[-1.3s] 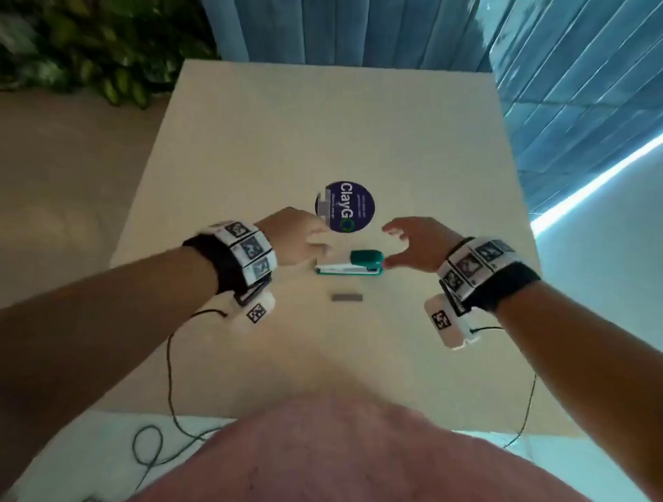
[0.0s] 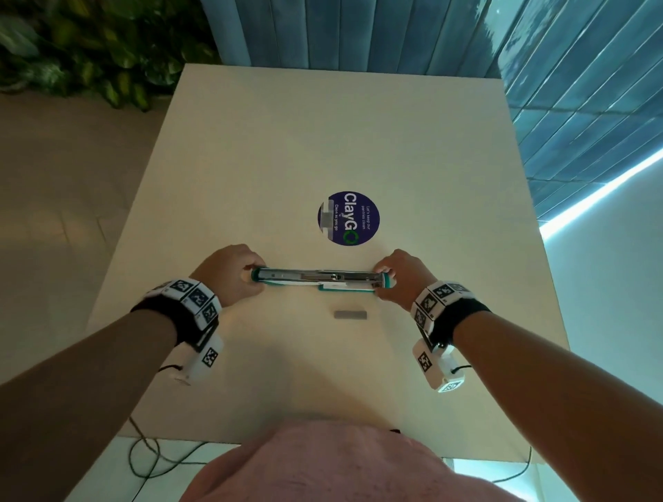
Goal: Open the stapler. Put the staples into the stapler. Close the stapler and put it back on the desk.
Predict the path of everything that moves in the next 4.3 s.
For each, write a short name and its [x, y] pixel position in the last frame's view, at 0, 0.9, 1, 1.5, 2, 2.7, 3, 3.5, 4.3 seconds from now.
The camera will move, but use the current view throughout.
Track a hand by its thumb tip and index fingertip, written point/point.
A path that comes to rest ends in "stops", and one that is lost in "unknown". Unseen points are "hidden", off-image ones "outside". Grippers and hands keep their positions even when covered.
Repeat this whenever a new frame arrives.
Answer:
teal and white stapler: [334, 278] [327, 278] [328, 278] [326, 277] [325, 277] [326, 278] [340, 276] [362, 277] [358, 274]
gray strip of staples: [350, 315] [364, 291] [365, 288] [373, 275] [357, 274] [365, 279] [365, 279] hidden hidden
left hand: [262, 287]/[265, 271] [266, 287]/[266, 266] [265, 287]/[266, 266] [266, 287]/[266, 266] [267, 286]/[267, 267] [265, 285]/[267, 264] [303, 265]/[306, 241] [372, 286]/[378, 267] [342, 278]/[343, 260]
right hand: [376, 291]/[374, 275] [341, 317]/[342, 314] [344, 312]/[344, 309] [367, 276]/[364, 273] [359, 275]/[357, 275] [377, 293]/[374, 274] [377, 290]/[374, 274] [378, 290]/[378, 274] [390, 315]/[397, 282]

